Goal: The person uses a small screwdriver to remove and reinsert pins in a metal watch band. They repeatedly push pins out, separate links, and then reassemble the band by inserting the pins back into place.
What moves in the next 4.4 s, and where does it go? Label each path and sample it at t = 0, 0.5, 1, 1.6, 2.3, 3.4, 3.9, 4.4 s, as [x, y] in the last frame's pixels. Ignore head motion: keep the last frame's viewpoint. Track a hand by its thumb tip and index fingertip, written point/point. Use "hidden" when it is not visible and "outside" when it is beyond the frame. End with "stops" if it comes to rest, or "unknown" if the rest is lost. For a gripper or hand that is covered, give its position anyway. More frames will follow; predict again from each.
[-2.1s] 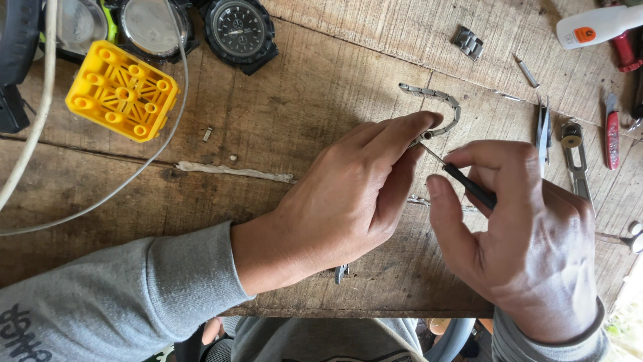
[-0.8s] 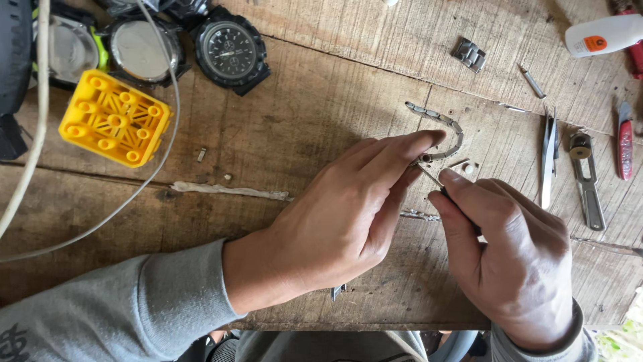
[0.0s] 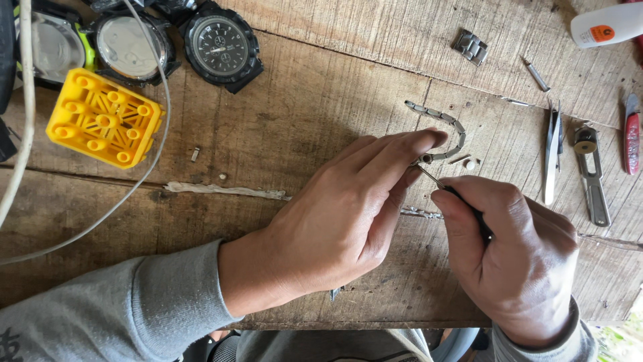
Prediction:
silver metal-band watch: [419, 161] [422, 164] [425, 167] [425, 166] [427, 165] [416, 147] [419, 144] [421, 148]
small black-handled screwdriver: [453, 193] [459, 206] [462, 209] [464, 209] [467, 205] [517, 179] [487, 170] [481, 179]
left hand: [416, 177]/[444, 137] [411, 183]/[437, 135] [412, 187]/[438, 140] [413, 184]/[438, 140] [412, 186]/[440, 139] [422, 166]/[454, 123] [424, 163]/[454, 110] [426, 165]/[457, 110]
right hand: [444, 192]/[457, 180] [446, 200]/[457, 183] [452, 203]/[453, 190] [456, 198]/[453, 197] [466, 186]/[450, 199] [509, 184]/[540, 169] [497, 181]/[513, 165] [488, 193]/[514, 178]

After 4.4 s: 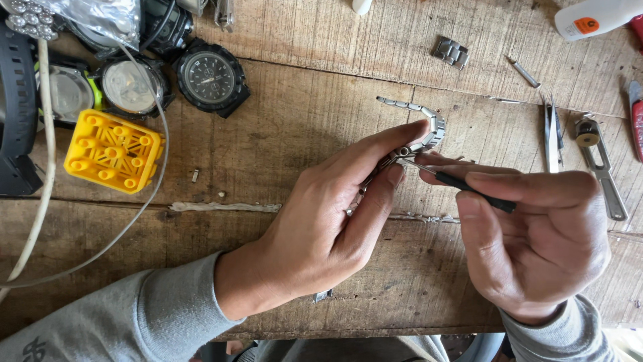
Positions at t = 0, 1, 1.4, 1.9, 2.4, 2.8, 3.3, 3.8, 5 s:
small black-handled screwdriver: [459, 184] [455, 186] [453, 186] [449, 185] [445, 183] [439, 187] [438, 189] [427, 193] [435, 198]
left hand: [398, 175]/[422, 122] [399, 176]/[423, 137] [399, 174]/[422, 135] [397, 175]/[421, 136] [398, 177]/[421, 143] [395, 175]/[415, 140] stops
right hand: [466, 197]/[491, 181] [465, 197]/[492, 184] [459, 193]/[490, 188] [460, 198]/[479, 179] [463, 190]/[479, 177] [455, 196]/[470, 184] [448, 199]/[466, 191] [439, 209]/[426, 204] [439, 195]/[458, 196]

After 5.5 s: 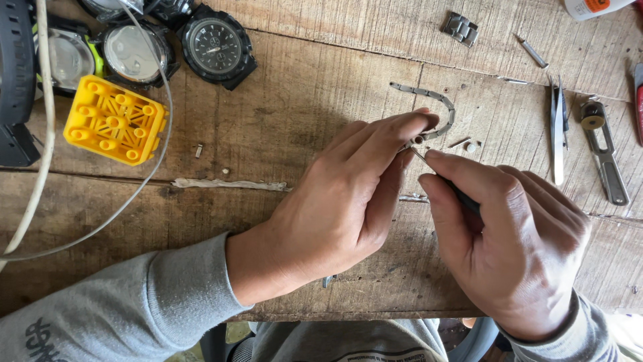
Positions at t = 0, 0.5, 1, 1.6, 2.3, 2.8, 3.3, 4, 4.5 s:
silver metal-band watch: [410, 143] [410, 142] [411, 144] [396, 141] [400, 150] [401, 137] [417, 129] [422, 139] [438, 149]
small black-handled screwdriver: [451, 185] [454, 183] [456, 184] [490, 173] [466, 130] [515, 133] [510, 147] [467, 139] [486, 139]
left hand: [407, 157]/[429, 118] [404, 158]/[428, 116] [411, 159]/[432, 115] [409, 152]/[427, 104] [417, 168]/[426, 95] [415, 154]/[434, 100] [407, 151]/[425, 80] [411, 183]/[428, 97] [437, 191]/[454, 99]
right hand: [428, 174]/[440, 157] [439, 168]/[439, 153] [442, 168]/[445, 158] [481, 161]/[479, 133] [415, 130]/[428, 127] [467, 121]/[478, 123] [464, 148]/[477, 138] [427, 170]/[450, 112] [462, 172]/[450, 120]

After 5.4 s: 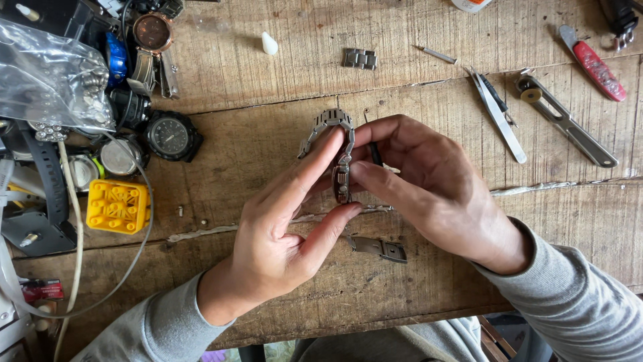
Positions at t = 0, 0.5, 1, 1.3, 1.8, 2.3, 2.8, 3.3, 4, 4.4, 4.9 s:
silver metal-band watch: [342, 182] [335, 169] [335, 174] [333, 179] [335, 181] [322, 166] [319, 168] [320, 168] [319, 167] [324, 171] [311, 155]
small black-handled screwdriver: [374, 149] [383, 143] [390, 150] [392, 159] [395, 162] [392, 165] [362, 181] [366, 182] [366, 186] [378, 185] [433, 115]
left hand: [358, 210]/[334, 140] [335, 204]/[317, 126] [330, 204]/[321, 129] [327, 208]/[323, 139] [326, 201]/[333, 140] [320, 196]/[305, 134] [323, 198]/[304, 134] [322, 194]/[306, 134] [320, 189]/[303, 132] [320, 186]/[315, 133] [309, 179]/[302, 117]
right hand: [364, 174]/[351, 144] [371, 164]/[361, 152] [371, 172]/[366, 158] [372, 180]/[370, 163] [367, 181]/[369, 163] [381, 164]/[383, 143] [345, 181]/[347, 161] [347, 175]/[347, 161] [341, 182]/[347, 164] [349, 178]/[364, 170] [430, 112]/[433, 91]

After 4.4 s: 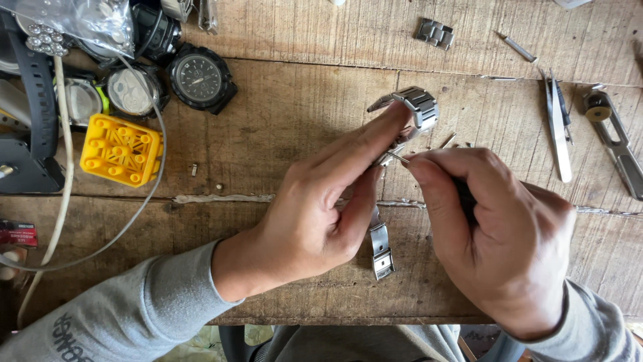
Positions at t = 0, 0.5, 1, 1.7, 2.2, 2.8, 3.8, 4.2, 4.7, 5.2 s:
silver metal-band watch: [390, 156] [383, 135] [388, 147] [388, 148] [385, 146] [387, 140] [396, 148] [393, 145] [377, 145] [378, 145]
small black-handled screwdriver: [447, 182] [511, 117] stops
short silver pin punch: [516, 46] [516, 46] [477, 85] [416, 145] [399, 152] [396, 147] [399, 156] [396, 150] [391, 142] [393, 145]
left hand: [374, 171]/[397, 110] [375, 162]/[382, 88] [381, 180]/[393, 104] [384, 181]/[395, 98] [373, 170]/[384, 108] [365, 167]/[377, 104] [353, 174]/[392, 116] [361, 169]/[397, 110] [371, 157]/[394, 105] [368, 161]/[386, 119]
right hand: [416, 169]/[432, 163] [504, 112]/[517, 89] [541, 54]/[553, 59] [423, 147]/[427, 145] [408, 169]/[415, 159] [403, 162]/[407, 155] [409, 157]/[403, 168] [409, 159]/[382, 171] [396, 161]/[411, 158] [399, 169]/[414, 160]

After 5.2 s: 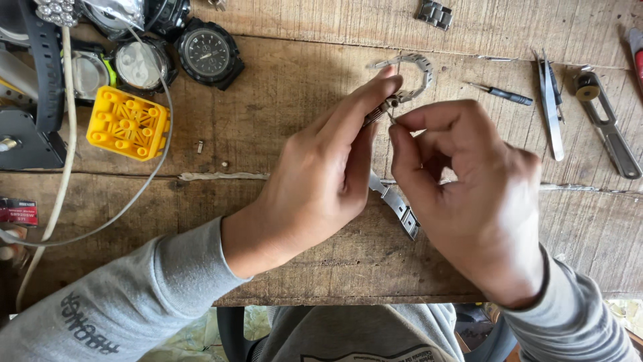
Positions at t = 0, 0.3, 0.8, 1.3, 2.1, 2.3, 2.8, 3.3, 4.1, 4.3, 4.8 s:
silver metal-band watch: [380, 111] [368, 106] [384, 98] [394, 100] [394, 99] [392, 98] [394, 101] [377, 87] [371, 88] [372, 90] [375, 96]
short silver pin punch: [392, 118] [399, 111] [411, 100] [414, 109] hidden hidden hidden [510, 35] [516, 44] stops
left hand: [369, 129]/[388, 82] [371, 125]/[382, 69] [385, 124]/[386, 59] [385, 127]/[391, 61] [387, 126]/[391, 60] [386, 126]/[391, 60] [384, 124]/[391, 59] [370, 111]/[369, 47] [366, 106]/[372, 52] [369, 110]/[373, 53] [373, 119]/[381, 66]
right hand: [400, 136]/[414, 126] [423, 127]/[409, 134] [409, 118]/[407, 96] [408, 125]/[415, 114] [407, 121]/[418, 113] [407, 122]/[417, 114] [473, 55]/[489, 60] [511, 52]/[517, 52] [433, 124]/[446, 124] [432, 122]/[445, 120] [435, 102]/[444, 100]

